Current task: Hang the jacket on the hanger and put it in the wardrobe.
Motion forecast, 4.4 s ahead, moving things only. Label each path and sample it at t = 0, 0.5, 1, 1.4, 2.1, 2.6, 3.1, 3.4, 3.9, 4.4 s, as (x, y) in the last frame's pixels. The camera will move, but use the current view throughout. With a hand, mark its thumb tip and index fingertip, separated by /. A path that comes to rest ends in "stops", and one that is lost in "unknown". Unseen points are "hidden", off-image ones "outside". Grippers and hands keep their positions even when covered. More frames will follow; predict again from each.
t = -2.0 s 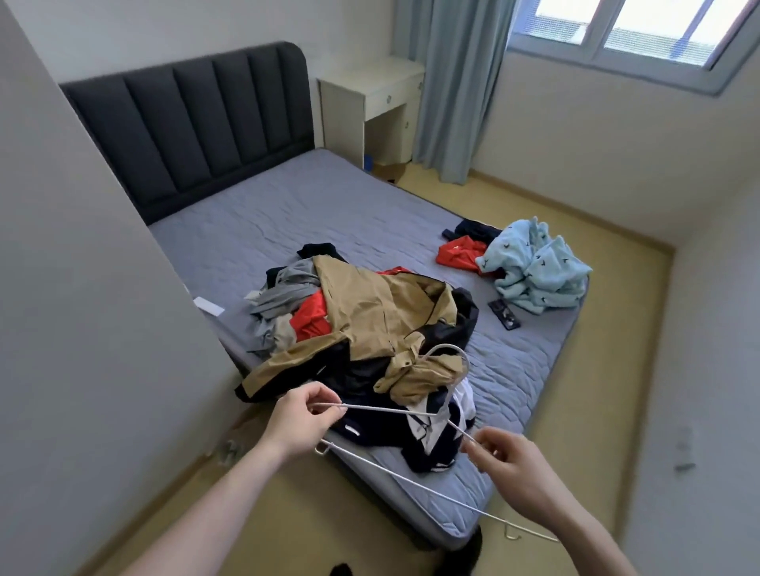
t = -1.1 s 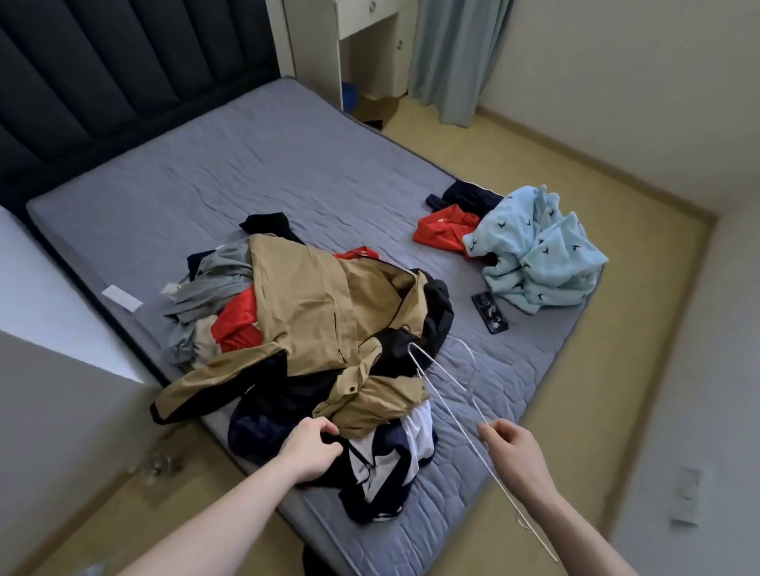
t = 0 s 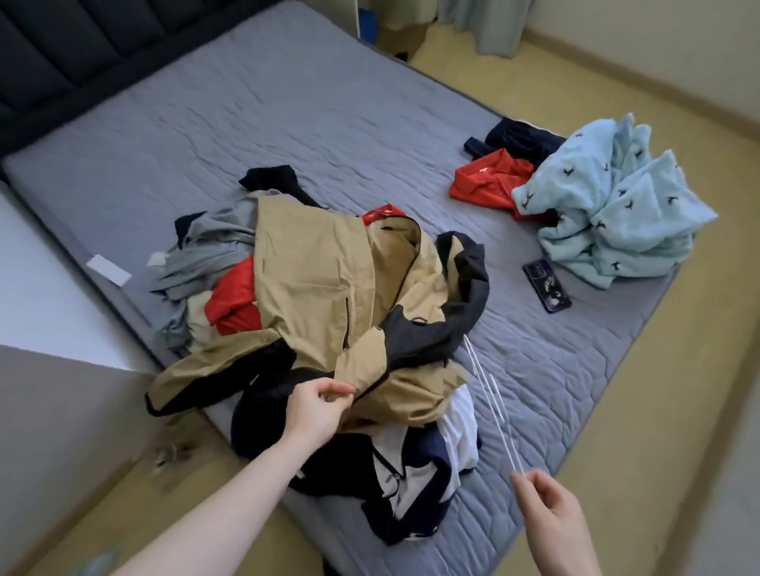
white wire hanger: (501, 428) (478, 517) hidden hidden hidden hidden hidden hidden hidden hidden
tan and black jacket: (350, 315) (308, 381) outside outside outside outside outside outside outside outside
left hand: (353, 401)/(356, 398) (136, 515)/(123, 523) unknown
right hand: (511, 479)/(527, 508) (471, 565)/outside unknown

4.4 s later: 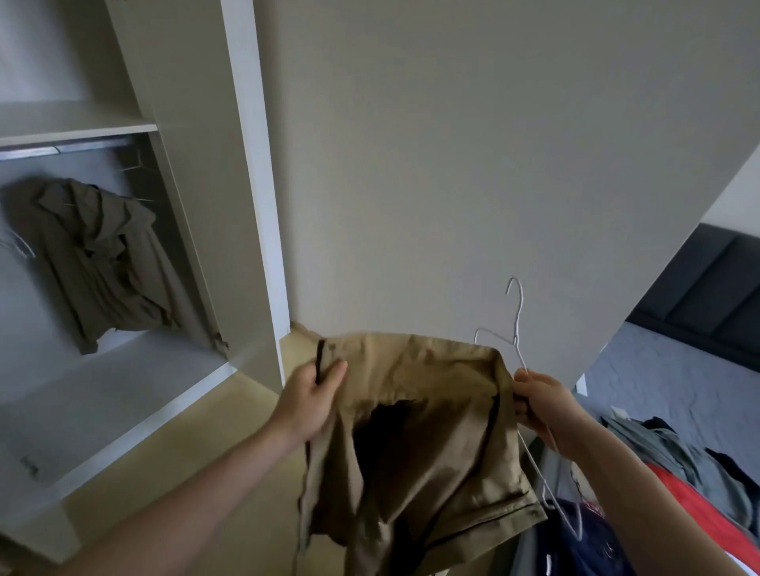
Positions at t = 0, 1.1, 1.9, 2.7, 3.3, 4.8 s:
white wire hanger: (526, 392) (422, 405) (400, 398) (484, 364) (494, 363) (418, 313)
tan and black jacket: (416, 451) (262, 419) (329, 407) (418, 342) (421, 350) (361, 355)
left hand: (344, 362)/(343, 388) (288, 289)/(268, 307) (364, 261)/(355, 281) (383, 374)/(410, 353) (459, 278)/(436, 269) (348, 214)/(314, 217)
right hand: (510, 391)/(526, 388) (456, 397)/(437, 411) (425, 382)/(421, 418) (526, 338)/(511, 393) (534, 338)/(514, 384) (513, 359)/(521, 365)

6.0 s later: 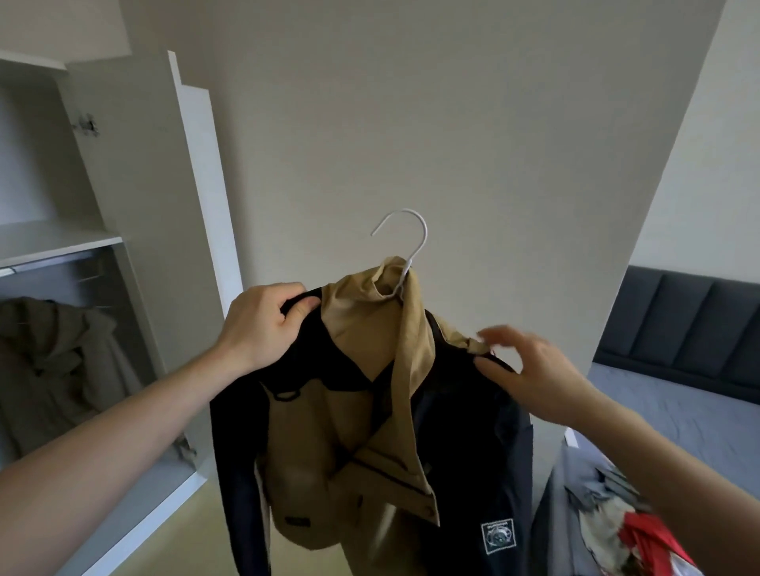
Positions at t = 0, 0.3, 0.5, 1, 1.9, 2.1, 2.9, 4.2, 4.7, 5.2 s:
white wire hanger: (398, 297) (370, 298) (342, 300) (272, 302) (90, 299) (65, 300) (34, 290) hidden hidden hidden
tan and black jacket: (374, 422) (350, 426) (330, 426) (274, 386) (113, 358) (72, 360) (43, 336) outside (12, 343) (20, 351)
left hand: (311, 297)/(287, 319) (289, 309)/(271, 330) (279, 321)/(272, 340) (217, 325)/(215, 316) (26, 360)/(5, 352) outside outside outside stops
right hand: (478, 359)/(476, 346) (448, 367)/(459, 388) (422, 365)/(432, 387) (352, 343)/(358, 356) (176, 324)/(175, 332) (149, 329)/(149, 336) (96, 329)/(89, 331) (4, 313)/outside (8, 303)/(1, 309) (19, 321)/(20, 328)

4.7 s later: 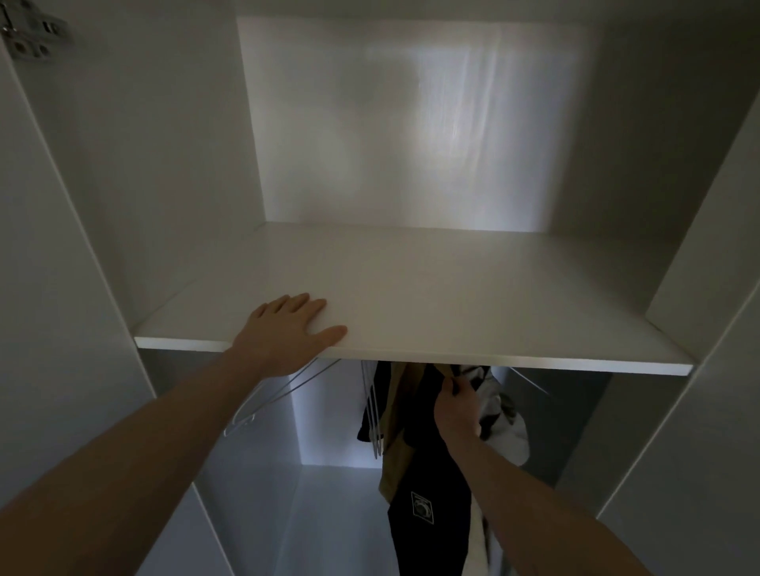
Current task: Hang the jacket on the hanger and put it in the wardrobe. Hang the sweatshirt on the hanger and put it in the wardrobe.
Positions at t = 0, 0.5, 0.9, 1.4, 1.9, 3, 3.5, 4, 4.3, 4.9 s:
tan and black jacket: (425, 469) (427, 477) (420, 472) (411, 467) (414, 454) (414, 454) (414, 454) (414, 454) (414, 454) hidden
second white wire hanger: (375, 410) (375, 410) (375, 410) (375, 410) (375, 410) (374, 394) (400, 439) outside outside hidden
left hand: (340, 328)/(321, 296) (340, 327)/(322, 297) (340, 328)/(322, 296) (340, 325)/(322, 295) (339, 326)/(321, 297) (339, 325)/(321, 297) (334, 324)/(321, 300) (351, 535)/(358, 510) outside unknown
right hand: (451, 380)/(441, 382) (448, 407)/(444, 414) (452, 428)/(451, 431) (426, 459)/(434, 444) (374, 430)/(376, 429) (375, 409)/(367, 416) (408, 475)/(400, 493) outside outside unknown

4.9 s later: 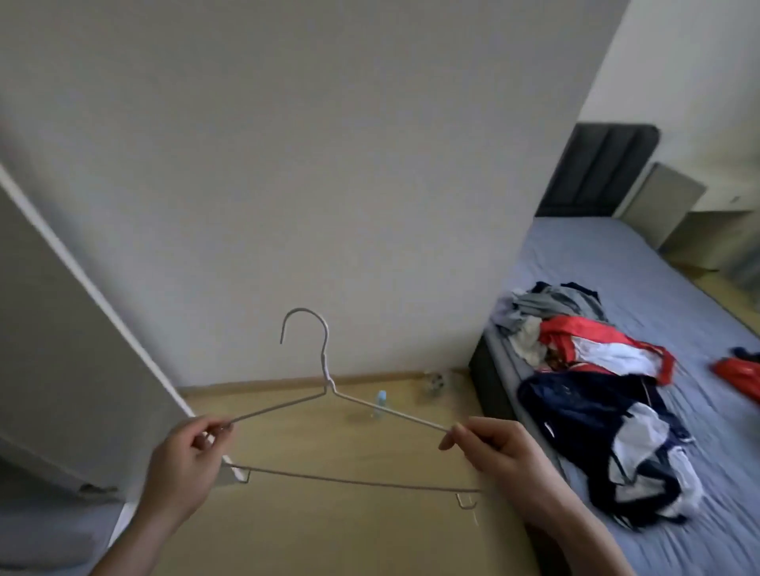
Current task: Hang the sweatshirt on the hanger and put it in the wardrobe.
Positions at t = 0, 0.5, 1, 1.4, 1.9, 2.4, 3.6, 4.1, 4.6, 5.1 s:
second white wire hanger: (335, 433) (661, 440) outside outside outside outside outside outside outside outside
navy and white sweatshirt: (647, 466) (647, 466) (647, 466) (647, 466) (647, 466) (657, 467) outside outside (707, 414) (702, 391)
left hand: (232, 435)/(233, 437) (517, 394)/(524, 389) (657, 355)/(662, 350) (722, 363)/(720, 351) (708, 389)/(703, 385) (685, 443)/(680, 439) outside (740, 329)/(738, 324) outside/(738, 405) (717, 349)/(696, 373)
right hand: (455, 426)/(443, 442) (741, 491)/(733, 494) outside outside outside outside outside outside outside outside

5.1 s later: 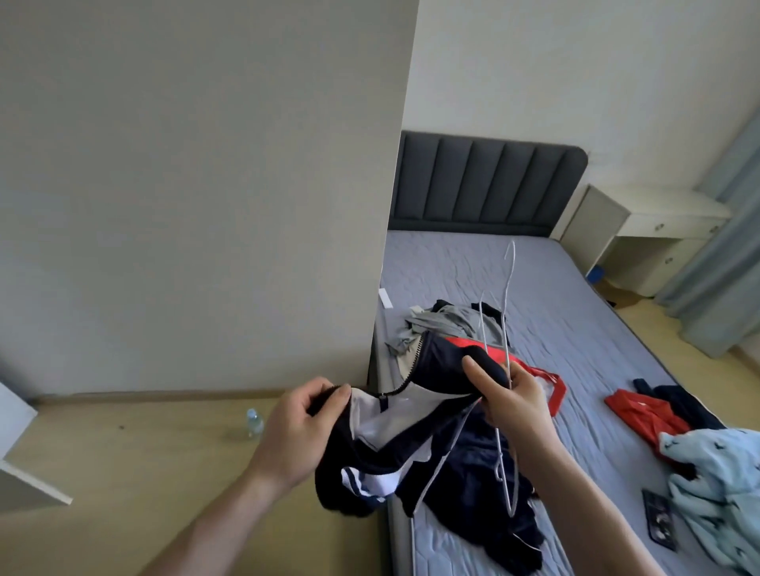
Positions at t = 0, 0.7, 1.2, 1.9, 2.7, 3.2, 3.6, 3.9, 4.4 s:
second white wire hanger: (501, 380) (504, 452) (469, 464) (415, 461) (433, 464) (430, 444) (431, 402) (460, 396) (419, 348)
navy and white sweatshirt: (392, 433) (399, 508) (304, 504) (298, 468) (334, 471) (329, 442) (309, 461) (319, 472) (343, 442)
left hand: (349, 387)/(334, 415) (338, 409)/(342, 416) (316, 393)/(310, 399) (295, 371)/(292, 376) (414, 425)/(426, 368) (375, 359)/(379, 359) (354, 332)/(356, 338) (377, 323)/(378, 326) (325, 314)/(309, 323)
right hand: (467, 358)/(488, 378) (469, 456)/(522, 485) (515, 486)/(495, 504) (468, 466)/(447, 486) (464, 484)/(485, 537) (479, 470)/(470, 517) (594, 501)/(568, 484) (415, 474)/(419, 472) (489, 443)/(478, 437)

